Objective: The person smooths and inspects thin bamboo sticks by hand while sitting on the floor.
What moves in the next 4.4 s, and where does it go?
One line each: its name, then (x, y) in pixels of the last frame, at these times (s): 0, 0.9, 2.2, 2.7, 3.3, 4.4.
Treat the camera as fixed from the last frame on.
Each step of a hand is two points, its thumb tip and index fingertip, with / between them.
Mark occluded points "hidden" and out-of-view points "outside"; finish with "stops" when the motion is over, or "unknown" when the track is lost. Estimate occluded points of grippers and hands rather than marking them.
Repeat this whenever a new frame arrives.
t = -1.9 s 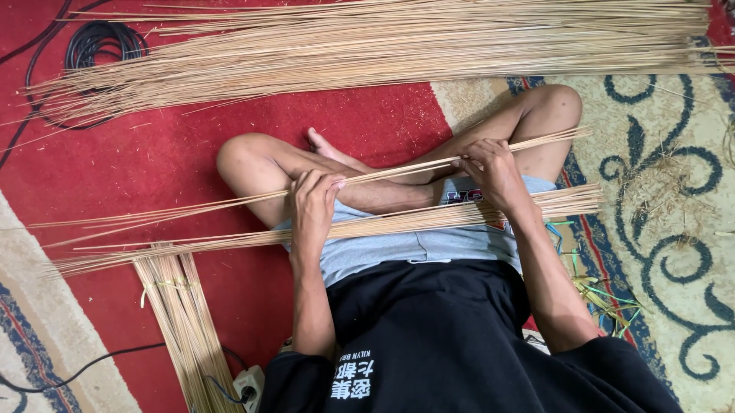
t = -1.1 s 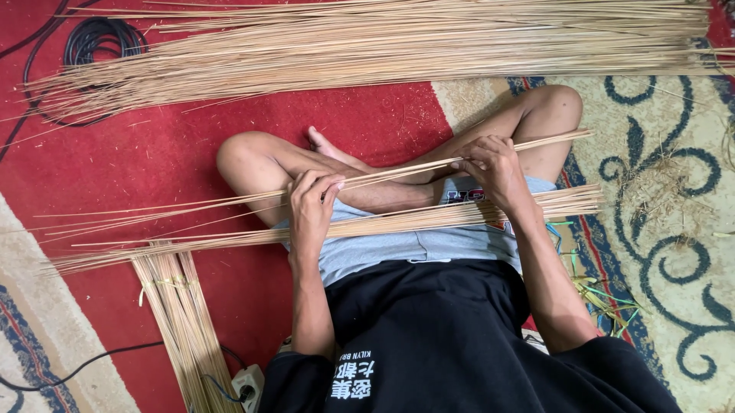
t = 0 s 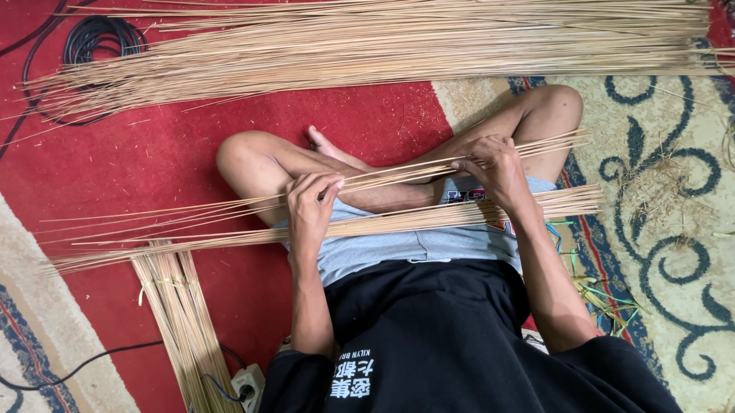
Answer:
small bunch of thin bamboo sticks: (367, 180) (331, 189) stops
single thin bamboo stick: hidden hidden (460, 139) (505, 183) (550, 216) (535, 168)
left hand: (346, 183)/(345, 181) (325, 148)/(326, 143) (339, 147)/(367, 153) (346, 161)/(367, 156) (402, 168)/(421, 166) (401, 184)/(415, 179)
right hand: (451, 167)/(459, 163) (450, 75)/(448, 65) (513, 118)/(549, 104) (463, 163)/(468, 149) (435, 172)/(436, 164) (462, 164)/(453, 174)

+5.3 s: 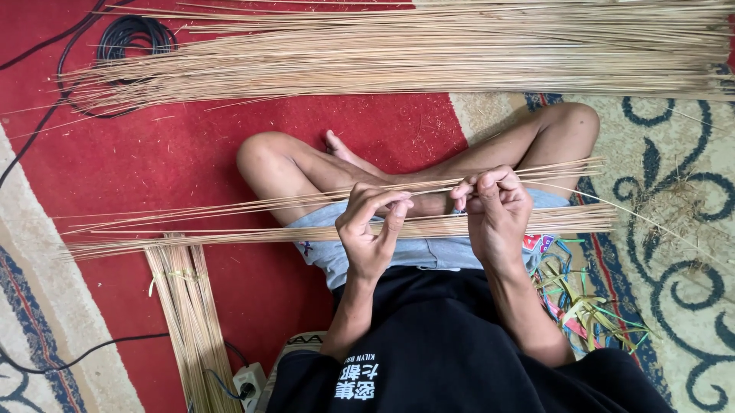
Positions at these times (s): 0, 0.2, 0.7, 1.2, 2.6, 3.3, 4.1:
single thin bamboo stick: (557, 187) (557, 190) (556, 192) (549, 196) (555, 202) (556, 177) (562, 176)
left hand: (405, 201)/(410, 192) (405, 196)/(408, 191) (407, 192)/(407, 192) (380, 195)/(388, 200) (410, 203)/(411, 201) (395, 185)/(387, 174) (404, 189)/(403, 188)
right hand: (490, 173)/(482, 183) (486, 176)/(478, 186) (484, 178)/(475, 187) (453, 190)/(445, 196) (447, 195)/(438, 200) (467, 182)/(458, 185) (463, 183)/(457, 187)

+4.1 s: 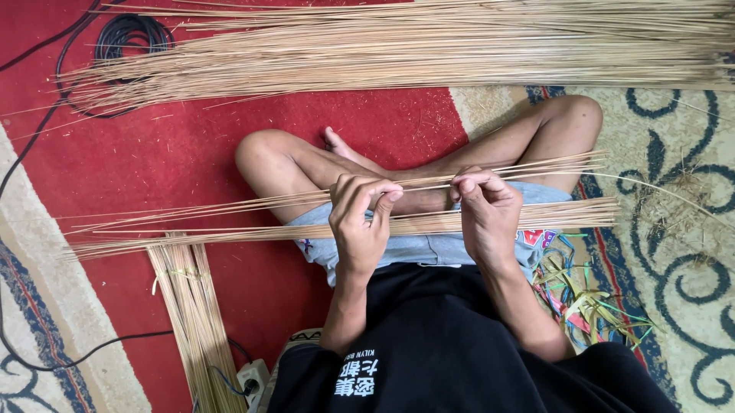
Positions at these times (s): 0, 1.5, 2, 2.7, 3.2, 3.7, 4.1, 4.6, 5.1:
single thin bamboo stick: (563, 172) (563, 184) (563, 186) (564, 194) (556, 192) (556, 211) (564, 181) (552, 193) (555, 201)
left hand: (401, 186)/(401, 186) (410, 181)/(410, 177) (404, 182)/(404, 180) (404, 176)/(414, 177) (389, 174)/(402, 176) (374, 173)/(389, 172) (395, 178)/(406, 177) (387, 175)/(401, 180) (376, 180)/(392, 186)
right hand: (463, 180)/(457, 183) (474, 171)/(467, 173) (473, 171)/(466, 175) (443, 186)/(436, 185) (433, 192)/(429, 196) (439, 166)/(438, 183) (442, 174)/(431, 170) (430, 202)/(427, 170) (426, 193)/(422, 193)

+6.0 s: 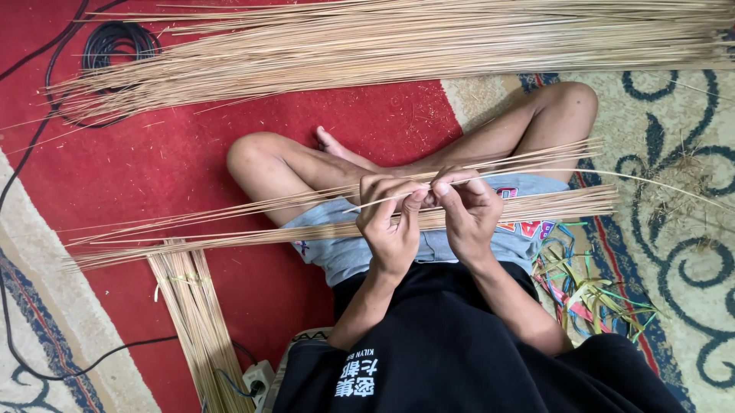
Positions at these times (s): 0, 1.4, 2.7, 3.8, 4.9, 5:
single thin bamboo stick: (546, 170) (541, 172) (524, 173) (514, 179) (497, 178) (496, 175)
left hand: (425, 185)/(429, 185) (408, 178)/(416, 180) (410, 186)/(417, 188) (415, 182)/(422, 182) (391, 182)/(407, 189) (393, 183)/(407, 188)
right hand: (437, 182)/(434, 185) (444, 177)/(435, 177) (426, 182)/(424, 201) (432, 177)/(421, 198) (433, 186)/(429, 184) (433, 187)/(428, 187)

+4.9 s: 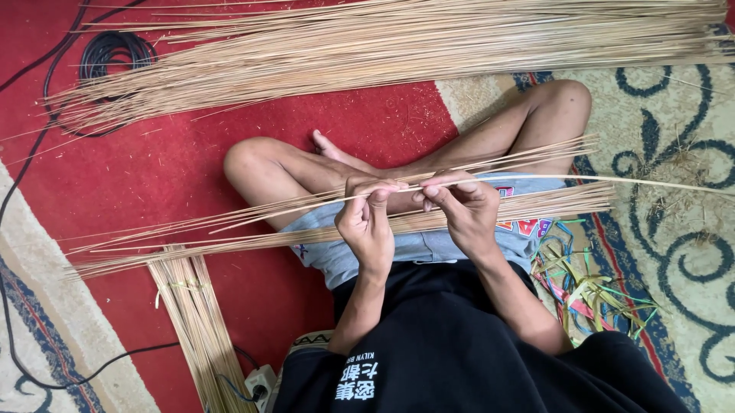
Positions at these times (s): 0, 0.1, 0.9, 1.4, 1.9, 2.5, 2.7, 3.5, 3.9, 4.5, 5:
left hand: (382, 185)/(399, 191) (384, 186)/(399, 190) (388, 183)/(401, 187) (409, 185)/(415, 187) (407, 186)/(412, 194) (398, 184)/(409, 189) (393, 183)/(402, 187) (387, 183)/(398, 185) (399, 182)/(405, 197) (396, 182)/(405, 169) (400, 184)/(414, 183)

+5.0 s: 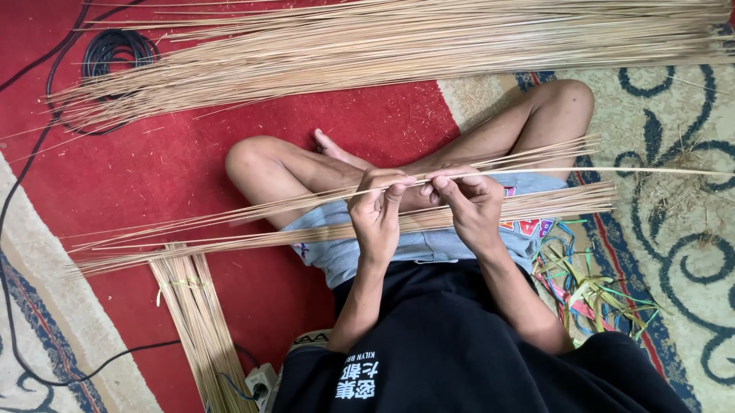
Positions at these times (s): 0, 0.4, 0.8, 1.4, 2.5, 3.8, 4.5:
single thin bamboo stick: (488, 172) (490, 171) (474, 170) (464, 176) (463, 178) (455, 172) (442, 172)
left hand: (402, 182)/(416, 182) (404, 178)/(415, 178) (389, 178)/(404, 178) (395, 174)/(410, 185) (391, 175)/(405, 177) (383, 171)/(399, 175) (388, 170)/(407, 174)
right hand: (436, 177)/(427, 177) (432, 178)/(424, 176) (440, 174)/(432, 165) (430, 182)/(426, 182) (427, 184)/(423, 192) (444, 171)/(438, 165) (453, 165)/(444, 155)

